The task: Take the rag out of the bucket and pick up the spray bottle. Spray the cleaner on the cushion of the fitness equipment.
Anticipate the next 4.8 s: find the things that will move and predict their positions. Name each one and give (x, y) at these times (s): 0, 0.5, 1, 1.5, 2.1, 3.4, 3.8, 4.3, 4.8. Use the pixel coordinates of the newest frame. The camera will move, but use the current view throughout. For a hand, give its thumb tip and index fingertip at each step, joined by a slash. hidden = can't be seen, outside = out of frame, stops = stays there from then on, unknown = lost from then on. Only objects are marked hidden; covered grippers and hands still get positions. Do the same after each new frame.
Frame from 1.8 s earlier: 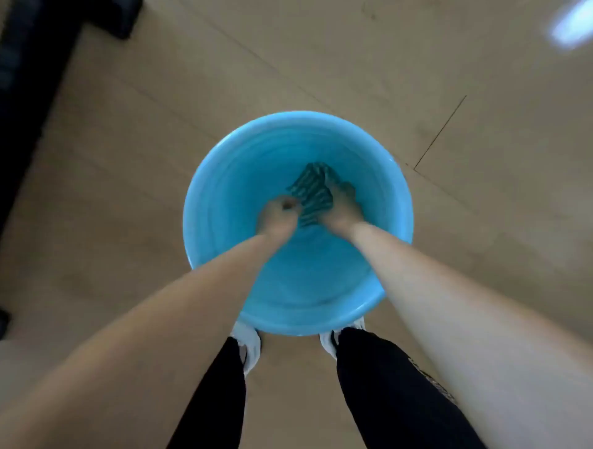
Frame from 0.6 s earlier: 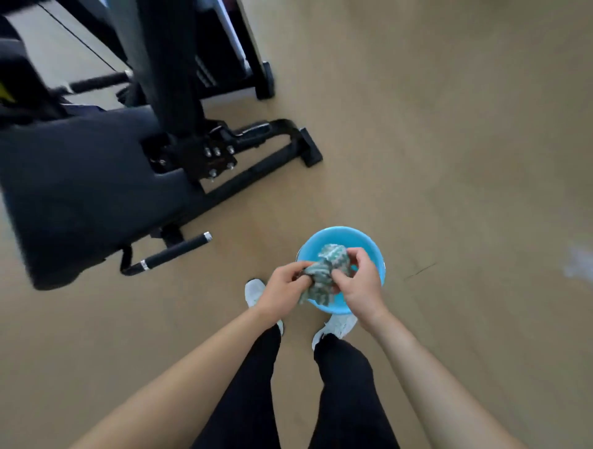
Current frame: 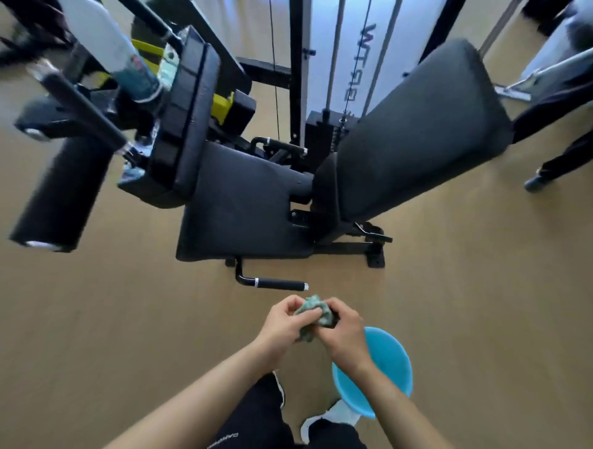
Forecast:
green patterned rag: (314, 316) (180, 223) (83, 145) (80, 146) (199, 187) (69, 345) outside outside outside
white spray bottle with teal label: (113, 48) (113, 48) (113, 48) (128, 42) (228, 152) (121, 286) (33, 295) outside (4, 209)
left hand: (322, 313)/(311, 314) (176, 220)/(179, 212) (93, 121)/(85, 125) (98, 124)/(87, 127) (234, 187)/(217, 172) (80, 322)/(82, 319) outside outside outside
right hand: (309, 325)/(312, 316) (220, 234)/(216, 221) (133, 79)/(145, 45) (108, 55)/(115, 29) (206, 147)/(219, 146) (85, 271)/(76, 259) outside outside outside

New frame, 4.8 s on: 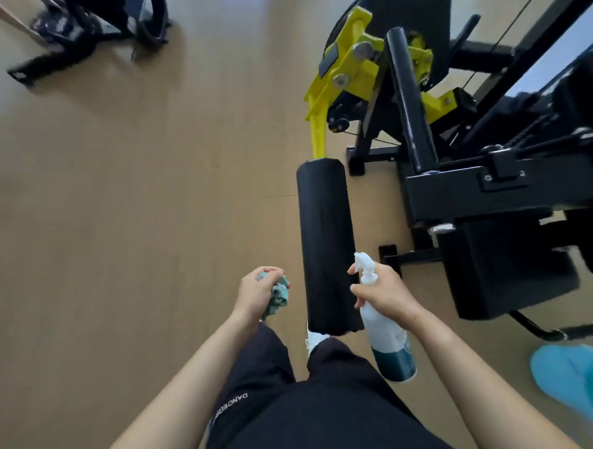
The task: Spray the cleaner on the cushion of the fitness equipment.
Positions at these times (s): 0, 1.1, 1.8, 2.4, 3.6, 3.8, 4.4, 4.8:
green patterned rag: (275, 291) (259, 205) (281, 183) (283, 178) (285, 171) (300, 173) (287, 165) (296, 169)
white spray bottle with teal label: (384, 322) (283, 273) (266, 344) (241, 274) (248, 253) (244, 272) (247, 275) (257, 226)
left hand: (278, 275)/(283, 278) (270, 199)/(272, 202) (289, 183)/(298, 161) (285, 182)/(311, 163) (285, 173)/(310, 162) (298, 176)/(324, 162) (287, 168)/(308, 159) (296, 171)/(324, 157)
right hand: (358, 291)/(351, 276) (305, 235)/(307, 241) (307, 316)/(305, 322) (283, 258)/(277, 261) (286, 237)/(286, 239) (285, 256)/(276, 260) (286, 265)/(275, 264) (287, 206)/(286, 205)

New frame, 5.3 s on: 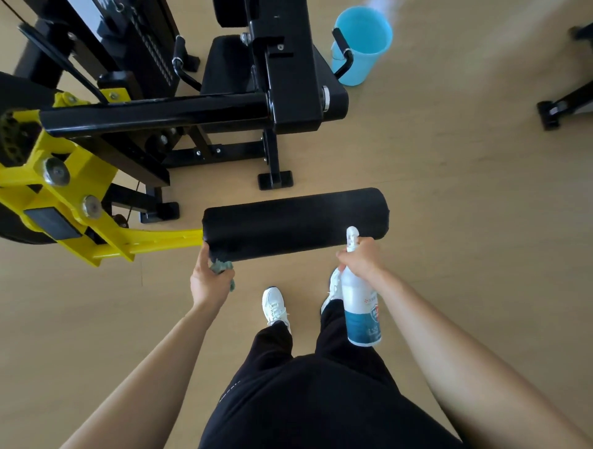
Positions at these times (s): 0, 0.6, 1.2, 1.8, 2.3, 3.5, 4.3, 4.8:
green patterned rag: (223, 270) (219, 247) (225, 281) (222, 260) (216, 276) (272, 70) (255, 2) (247, 15)
white spray bottle with teal label: (359, 293) (335, 292) (320, 291) (367, 289) (315, 285) (295, 41) outside outside
left hand: (228, 270)/(203, 242) (223, 248)/(210, 220) (230, 280)/(210, 254) (228, 264)/(212, 239) (219, 276)/(207, 253) (318, 77)/(294, 43) outside (258, 10)/outside
right hand: (342, 255)/(345, 256) (311, 259)/(313, 259) (295, 257)/(293, 251) (352, 256)/(353, 253) (285, 249)/(285, 238) (302, 92)/(307, 40) outside (272, 2)/outside

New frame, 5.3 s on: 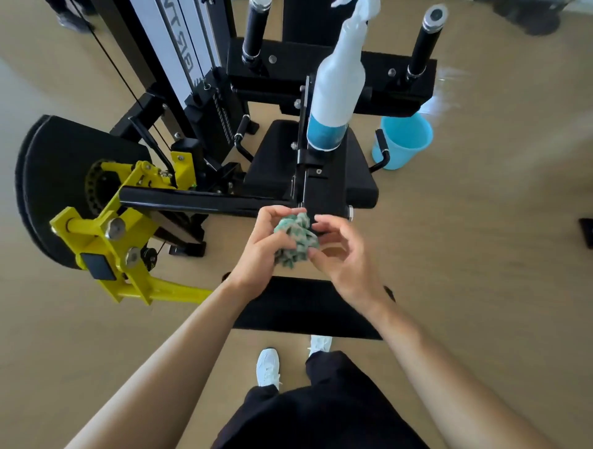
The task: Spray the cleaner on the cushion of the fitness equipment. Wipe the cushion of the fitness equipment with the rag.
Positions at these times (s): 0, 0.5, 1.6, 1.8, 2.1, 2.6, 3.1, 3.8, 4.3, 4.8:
green patterned rag: (295, 239) (306, 333) (295, 289) (246, 286) (287, 281) (377, 285) (239, 277) (313, 300) (297, 296) (283, 296)
left hand: (290, 243)/(291, 217) (293, 335)/(295, 330) (238, 306)/(217, 289) (224, 308)/(221, 290) (235, 306)/(219, 288) (237, 291)/(224, 282) (233, 319)/(220, 307) (260, 306)/(246, 283) (279, 300)/(295, 287) (269, 286)/(258, 300)
right hand: (307, 250)/(313, 222) (322, 343)/(325, 343) (277, 293)/(273, 287) (222, 295)/(221, 282) (283, 291)/(279, 280) (369, 291)/(365, 293) (234, 296)/(229, 277) (311, 282)/(322, 303) (308, 296)/(306, 293) (279, 299)/(291, 280)

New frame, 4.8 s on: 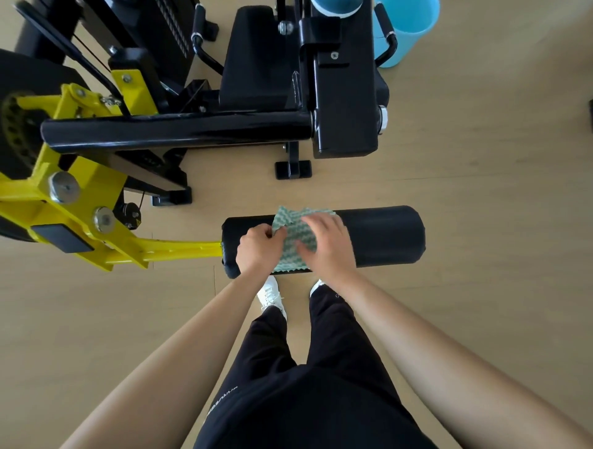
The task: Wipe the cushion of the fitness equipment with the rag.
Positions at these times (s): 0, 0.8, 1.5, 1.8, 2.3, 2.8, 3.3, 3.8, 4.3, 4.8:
green patterned rag: (299, 237) (269, 234) (346, 228) (265, 237) (347, 227) (400, 219) (301, 229) (275, 232) (400, 223) (349, 224)
left hand: (280, 228)/(271, 246) (233, 255)/(224, 248) (235, 258)/(220, 237) (234, 274)/(228, 263) (229, 253)/(220, 255) (245, 233)/(225, 229) (248, 262)/(228, 252) (240, 265)/(225, 262) (239, 241)/(217, 236) (252, 253)/(223, 237)
right hand: (296, 241)/(305, 217) (242, 248)/(240, 221) (320, 224)/(322, 213) (229, 254)/(225, 230) (329, 221)/(336, 212) (394, 211)/(417, 201) (270, 224)/(278, 210) (259, 232)/(260, 215) (395, 210)/(397, 209) (332, 217)/(330, 214)

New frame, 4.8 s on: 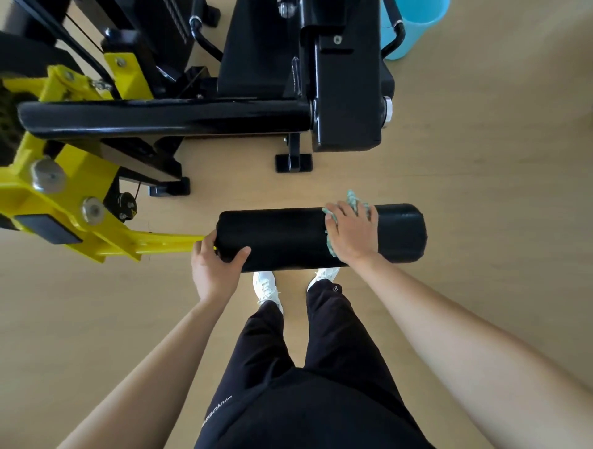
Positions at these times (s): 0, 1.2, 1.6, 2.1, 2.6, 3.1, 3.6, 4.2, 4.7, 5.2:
green patterned rag: (348, 221) (404, 221) (346, 218) (230, 224) (371, 229) (353, 220) (230, 222) (385, 227) (325, 227) (262, 233)
left hand: (247, 249)/(218, 231) (243, 228)/(222, 224) (242, 258)/(220, 247) (219, 294)/(224, 268) (236, 229)/(221, 226) (239, 240)/(216, 230) (242, 269)/(226, 258) (235, 231)/(215, 223) (242, 247)/(218, 235) (236, 265)/(221, 261)
right hand: (331, 213)/(329, 210) (397, 211)/(407, 204) (328, 208)/(328, 208) (216, 254)/(208, 221) (369, 223)/(378, 204) (341, 203)/(343, 203) (218, 241)/(213, 217) (384, 209)/(389, 199) (310, 214)/(312, 206) (253, 231)/(255, 208)

